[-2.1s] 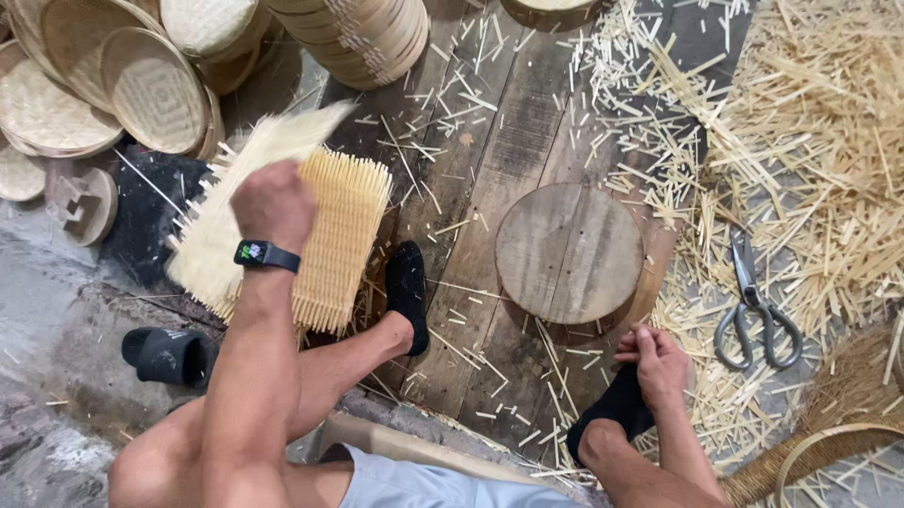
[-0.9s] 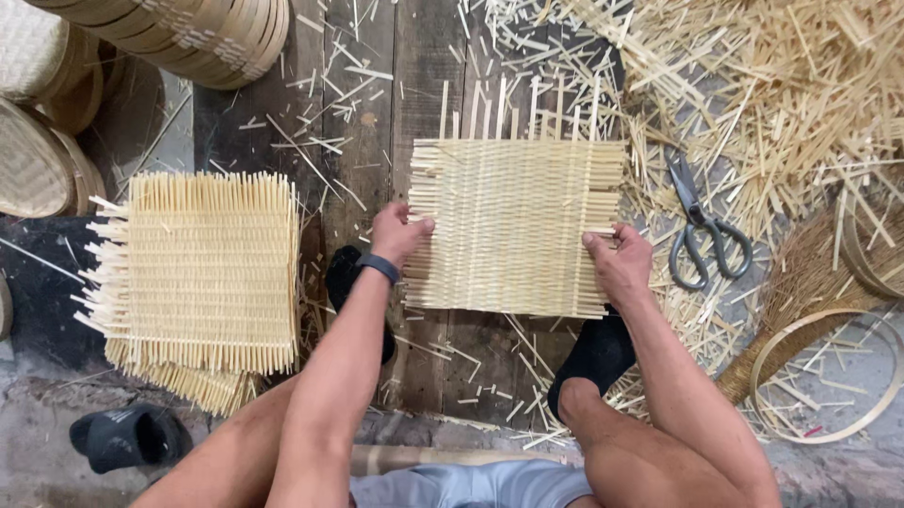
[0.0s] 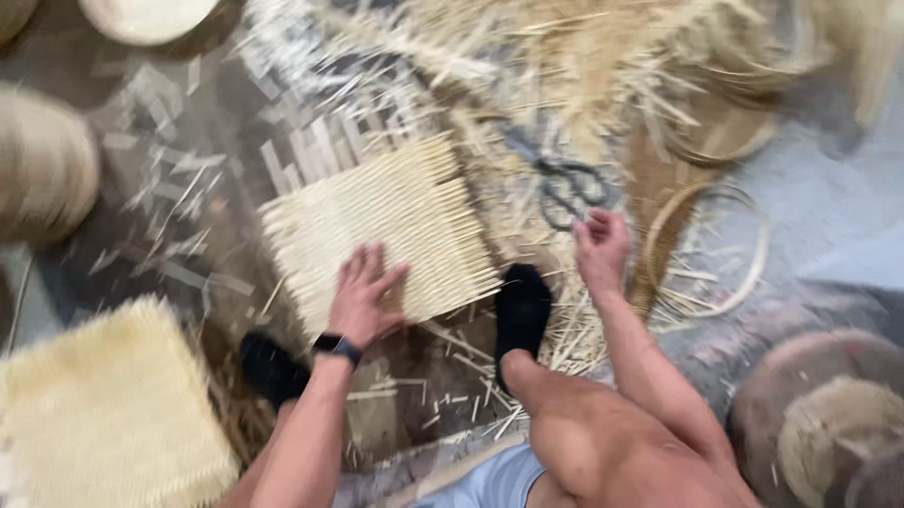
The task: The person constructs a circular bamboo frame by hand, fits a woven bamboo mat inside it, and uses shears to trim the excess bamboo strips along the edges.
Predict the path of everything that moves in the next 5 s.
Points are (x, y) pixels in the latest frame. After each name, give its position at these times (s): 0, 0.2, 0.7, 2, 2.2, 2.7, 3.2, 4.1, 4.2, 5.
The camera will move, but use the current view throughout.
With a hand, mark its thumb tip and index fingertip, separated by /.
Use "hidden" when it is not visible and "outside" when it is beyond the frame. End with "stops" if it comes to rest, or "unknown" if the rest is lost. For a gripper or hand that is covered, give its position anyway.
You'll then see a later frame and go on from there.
woven bamboo mat: (379, 240) (379, 234) (385, 269) stops
bamboo hoop: (705, 251) (704, 253) (576, 225) (314, 297) (370, 321) (375, 299) (357, 262) (386, 260) stops
left hand: (403, 319)/(406, 263) (403, 324)/(402, 265) (460, 228)/(478, 233) (179, 283)/(229, 292) (241, 252)/(266, 279) (270, 239)/(287, 270) (257, 264)/(291, 292) (334, 274)/(325, 271) stops
right hand: (575, 224)/(591, 213) (648, 276)/(667, 266) (512, 306)/(520, 305) (468, 164)/(435, 195) (467, 179)/(454, 211) (488, 175)/(477, 214) (491, 166)/(471, 191) (461, 225)/(465, 216) (462, 226)/(465, 217) (466, 223)/(471, 213)

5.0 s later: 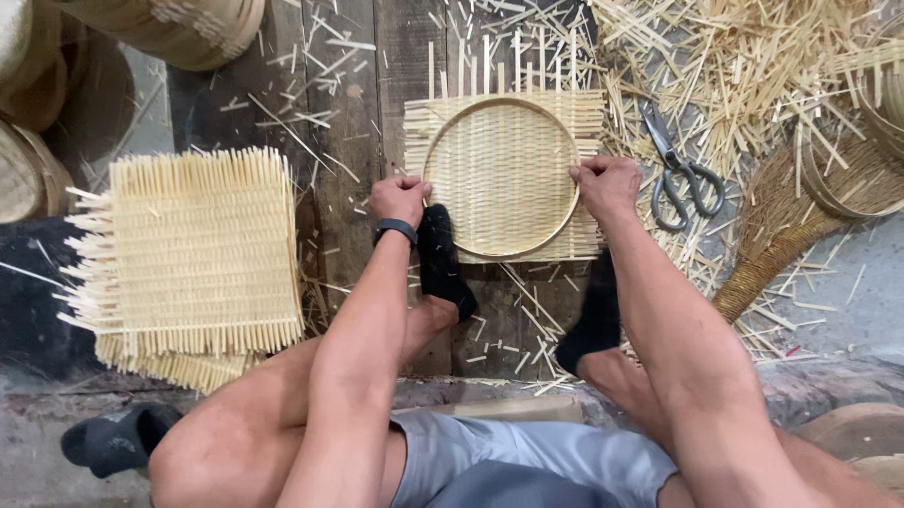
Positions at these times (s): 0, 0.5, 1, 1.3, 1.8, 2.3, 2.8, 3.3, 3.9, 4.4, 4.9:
woven bamboo mat: (501, 176) (501, 176) (517, 154) (498, 152) (493, 168) (492, 178) (499, 178) (491, 189) (482, 176) (498, 165) (507, 170)
bamboo hoop: (500, 178) (493, 186) (515, 165) (501, 158) (493, 173) (492, 183) (500, 181) (495, 190) (481, 177) (498, 172) (505, 176)
metal shears: (674, 168) (674, 168) (674, 168) (674, 168) (674, 168) (674, 168) (674, 168) (674, 168) (674, 168) (639, 165) (642, 194)
left hand: (426, 189)/(416, 184) (421, 187)/(415, 180) (500, 91)/(501, 88) (494, 95)/(492, 90) (491, 97)/(478, 112) (488, 100)/(472, 120) (428, 112)/(424, 116) (428, 129)/(424, 157) (449, 119)/(423, 117) (495, 247)/(514, 239) (543, 200)/(502, 117)
right hand: (574, 170)/(582, 163) (561, 171)/(571, 159) (470, 247)/(467, 198) (502, 115)/(506, 88) (523, 90)/(532, 90) (528, 101)/(531, 135) (447, 105)/(463, 113) (434, 109)/(470, 127) (659, 100)/(678, 88) (648, 207)/(676, 183) (650, 229)/(658, 218)

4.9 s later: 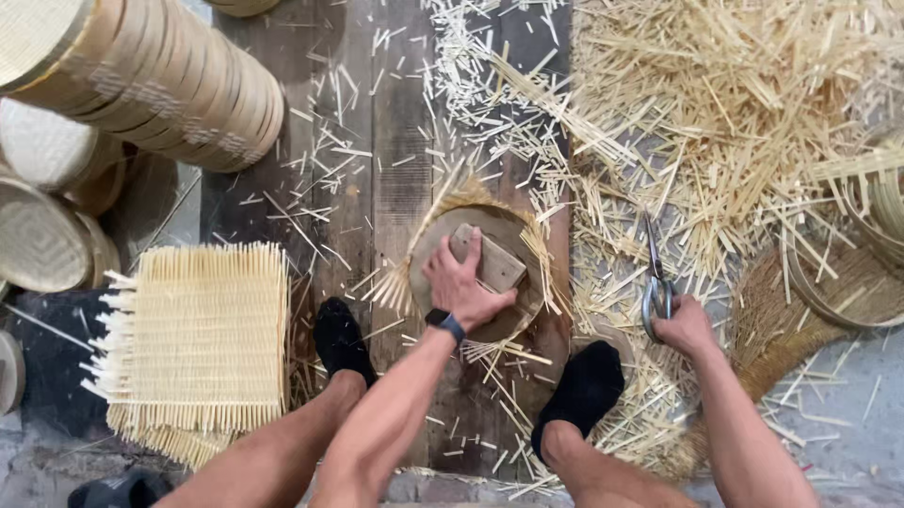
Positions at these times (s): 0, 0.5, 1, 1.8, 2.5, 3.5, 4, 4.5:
woven bamboo mat: (476, 268) (498, 271) (514, 283) (513, 291) (507, 291) (502, 301) (497, 303) (493, 305)
bamboo hoop: (476, 272) (498, 274) (513, 285) (513, 294) (507, 293) (501, 305) (496, 305) (493, 306)
round wooden mold: (476, 271) (498, 274) (515, 284) (514, 294) (508, 293) (501, 305) (496, 307) (494, 306)
metal shears: (657, 282) (621, 315) (598, 274) (591, 268) (586, 265) (583, 281) stops
left hand: (516, 296)/(473, 221) (541, 270)/(474, 231) (558, 298)/(503, 243) (533, 334)/(528, 257) (547, 312)/(493, 249) (516, 352)/(529, 274) (531, 329)/(501, 257) (527, 336)/(512, 268)
right hand: (652, 325)/(664, 313) (617, 331)/(645, 313) (603, 292)/(635, 275) (598, 284)/(626, 278) (593, 281)/(624, 264) (606, 293)/(621, 284) (598, 287)/(614, 284) (590, 291)/(612, 276)

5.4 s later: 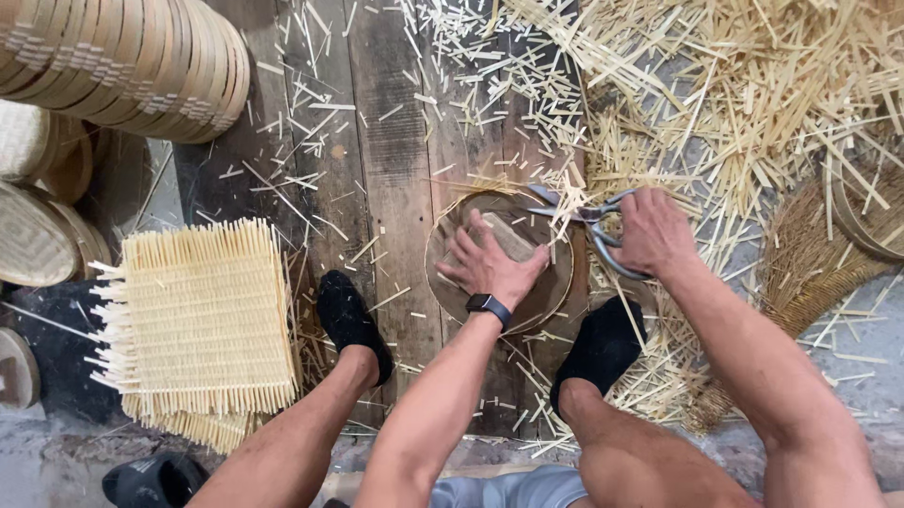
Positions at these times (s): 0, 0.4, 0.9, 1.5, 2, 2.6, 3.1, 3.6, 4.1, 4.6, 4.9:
bamboo hoop: (499, 260) (502, 261) (506, 264) (504, 268) (514, 276) (506, 273) (510, 274) (524, 281) (518, 285) (515, 264) (515, 247)
round wooden mold: (499, 260) (501, 261) (505, 265) (499, 271) (505, 278) (499, 277) (508, 279) (521, 287) (514, 285) (516, 258) (516, 243)
metal shears: (586, 216) (593, 220) (578, 216) (743, 268) (769, 135) (625, 105) (663, 198) stops
left hand: (550, 253)/(474, 208) (551, 290)/(522, 211) (532, 314)/(549, 239) (528, 311)/(547, 260) (544, 308)/(554, 244) (535, 301)/(544, 252) (522, 210)/(512, 205) (557, 223)/(543, 216) (460, 249)/(452, 239) (445, 251)/(451, 252) (466, 279)/(468, 282)
right hand: (599, 234)/(634, 210) (609, 230)/(632, 213) (600, 231)/(624, 211) (723, 281)/(737, 283) (737, 144)/(751, 166) (626, 103)/(639, 126) (617, 247)/(635, 231) (584, 267)/(590, 270) (582, 280)/(591, 272) (591, 272)/(586, 270) (578, 267)/(581, 276)

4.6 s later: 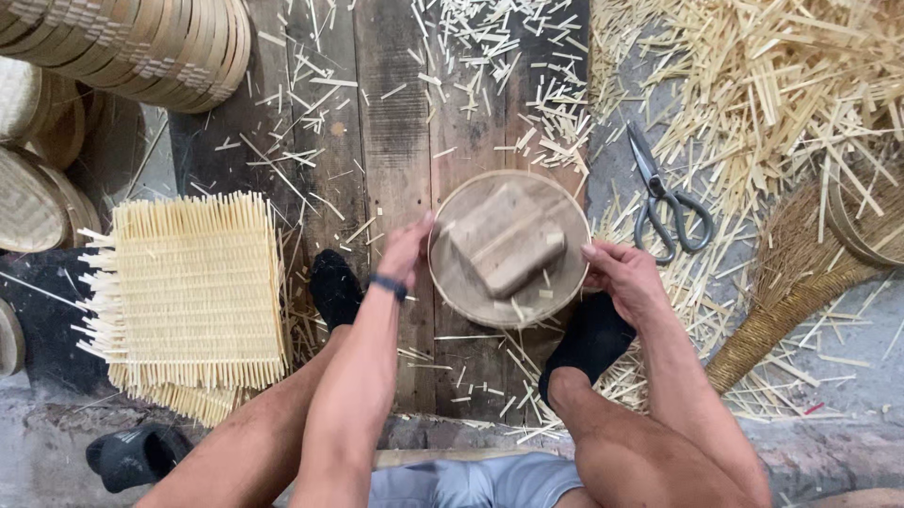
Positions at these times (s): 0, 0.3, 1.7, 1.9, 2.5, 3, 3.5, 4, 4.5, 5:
woven bamboo mat: hidden hidden (564, 144) (567, 149) (464, 223) outside outside stops
bamboo hoop: (508, 248) (509, 231) (560, 159) (562, 165) (464, 223) outside outside stops
round wooden mold: (508, 246) (509, 231) (572, 175) (571, 179) (626, 239) (611, 248) (484, 229) (477, 235) hidden hidden
woven bamboo mat: (191, 289) (191, 289) (191, 289) (191, 289) (191, 289) (191, 289) (191, 289) (140, 307) (478, 228) (492, 223)
left hand: (438, 235)/(443, 237) (458, 265)/(459, 269) (533, 164)/(528, 143) (527, 158)/(526, 146) (397, 228)/(405, 231) (430, 151)/(432, 146) (403, 226)/(395, 214) (178, 274)/(161, 248) (479, 326)/(502, 309) (411, 236)/(403, 230)
right hand: (583, 260)/(578, 258) (569, 256)/(572, 266) (544, 214)/(615, 174) (538, 213)/(608, 173) (652, 273)/(645, 233) (639, 280)/(630, 245) (542, 240)/(534, 236) (566, 247)/(564, 245) (560, 241)/(566, 226) (562, 239)/(569, 221)

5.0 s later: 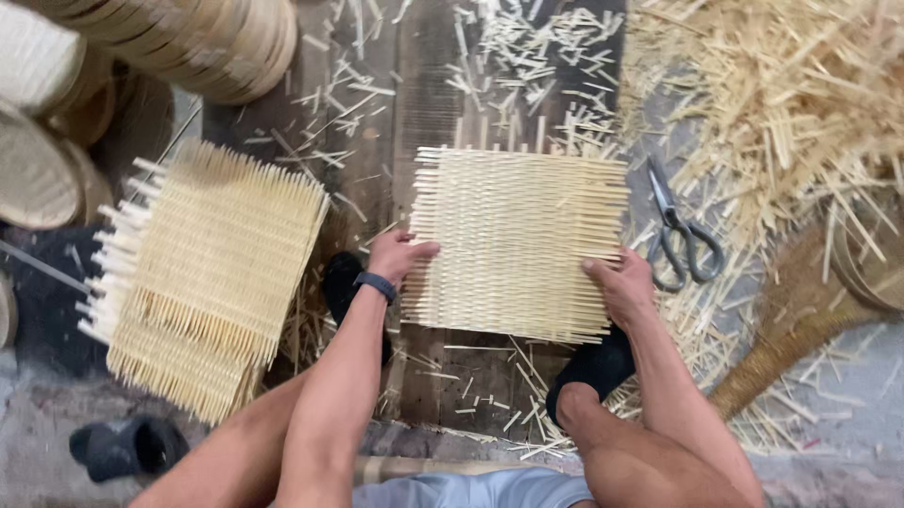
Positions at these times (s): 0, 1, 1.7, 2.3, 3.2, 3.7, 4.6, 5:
woven bamboo mat: (516, 243) (461, 246) (470, 234) (488, 232) (499, 233) (500, 229) (528, 267) (528, 267)
bamboo hoop: hidden hidden hidden hidden outside hidden hidden (599, 360)
left hand: (434, 248)/(425, 242) (411, 239)/(401, 234) (415, 231)/(409, 226) (425, 231)/(419, 223) (436, 233)/(393, 201) (430, 231)/(397, 201) (469, 209)/(438, 183) (538, 233)/(530, 250)
right hand: (585, 264)/(591, 248) outside outside (837, 384)/(873, 395) outside unknown

